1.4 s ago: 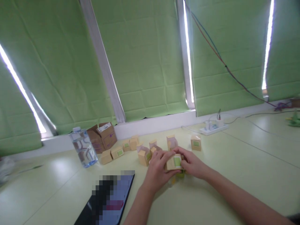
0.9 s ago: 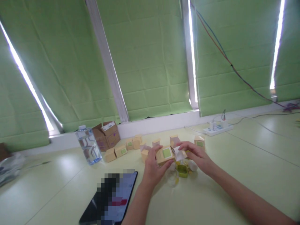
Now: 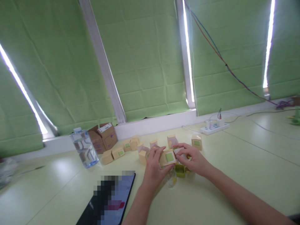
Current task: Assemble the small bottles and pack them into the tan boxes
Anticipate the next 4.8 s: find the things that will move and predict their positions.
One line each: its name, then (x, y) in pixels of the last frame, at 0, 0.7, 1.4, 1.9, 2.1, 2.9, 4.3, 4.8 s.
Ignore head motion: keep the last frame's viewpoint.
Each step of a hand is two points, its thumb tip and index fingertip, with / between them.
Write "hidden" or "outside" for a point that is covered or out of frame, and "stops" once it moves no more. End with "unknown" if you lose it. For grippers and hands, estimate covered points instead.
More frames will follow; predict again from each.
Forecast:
tan box with green label: (168, 158) (172, 160) (151, 147) (149, 168) (149, 167) (145, 168) stops
small green plastic tray: hidden hidden (184, 146) (182, 149) (181, 150) (175, 153) (179, 148) (177, 152)
clear plastic lid with yellow spot: hidden hidden (180, 149) (178, 153) (177, 155) hidden (187, 180) (187, 180)
left hand: (172, 164)/(166, 149) (173, 166)/(172, 153) (152, 149)/(145, 145) (150, 171)/(145, 163) (151, 169)/(139, 153) (176, 160)/(176, 146) (181, 152)/(175, 147) (175, 158)/(176, 147)
right hand: (177, 157)/(176, 160) (176, 157)/(174, 159) (188, 141)/(186, 143) (184, 144)/(183, 148) (183, 145)/(182, 148) (179, 149)/(180, 152) (183, 143)/(183, 146) (176, 155)/(173, 148)

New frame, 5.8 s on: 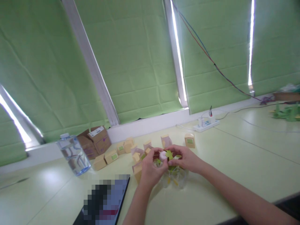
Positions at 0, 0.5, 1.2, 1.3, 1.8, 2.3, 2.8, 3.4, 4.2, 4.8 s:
small green plastic tray: (170, 155) (168, 154) (166, 155) (166, 155) (166, 156) (167, 157) (175, 148) (192, 151) hidden hidden
small white egg-shaped piece: (163, 156) (154, 159) (156, 159) (157, 159) (156, 160) (158, 161) (156, 160) (157, 160) (161, 163) (164, 160)
left hand: (166, 160)/(165, 153) (161, 153)/(162, 158) (166, 158)/(166, 156) (166, 158)/(167, 155) (165, 158)/(167, 155) (168, 159)/(167, 159) (163, 157)/(162, 158) (164, 155)/(163, 157) (171, 160)/(170, 159) (170, 160)/(167, 152)
right hand: (169, 165)/(165, 152) (170, 161)/(166, 148) (171, 157)/(170, 154) (171, 156)/(169, 153) (171, 158)/(168, 156) (170, 158)/(168, 155) (172, 153)/(170, 142) (188, 156)/(192, 153) (173, 159)/(172, 160) (176, 155)/(181, 161)

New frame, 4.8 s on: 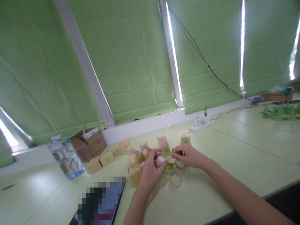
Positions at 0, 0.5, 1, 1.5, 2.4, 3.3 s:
small white egg-shaped piece: (160, 161) (170, 154) (171, 155) (173, 158) hidden hidden
tan box with green label: (186, 140) (186, 140) (186, 140) (185, 140) (162, 160) (161, 158)
left hand: (166, 161)/(163, 152) (166, 161)/(162, 151) (162, 160)/(163, 153) (156, 156)/(158, 153) (163, 167)/(165, 152) (164, 165)/(163, 152)
right hand: (172, 156)/(176, 161) (171, 156)/(174, 156) (173, 155)/(175, 153) (185, 139)/(182, 131) (170, 158)/(163, 150) (177, 151)/(167, 146)

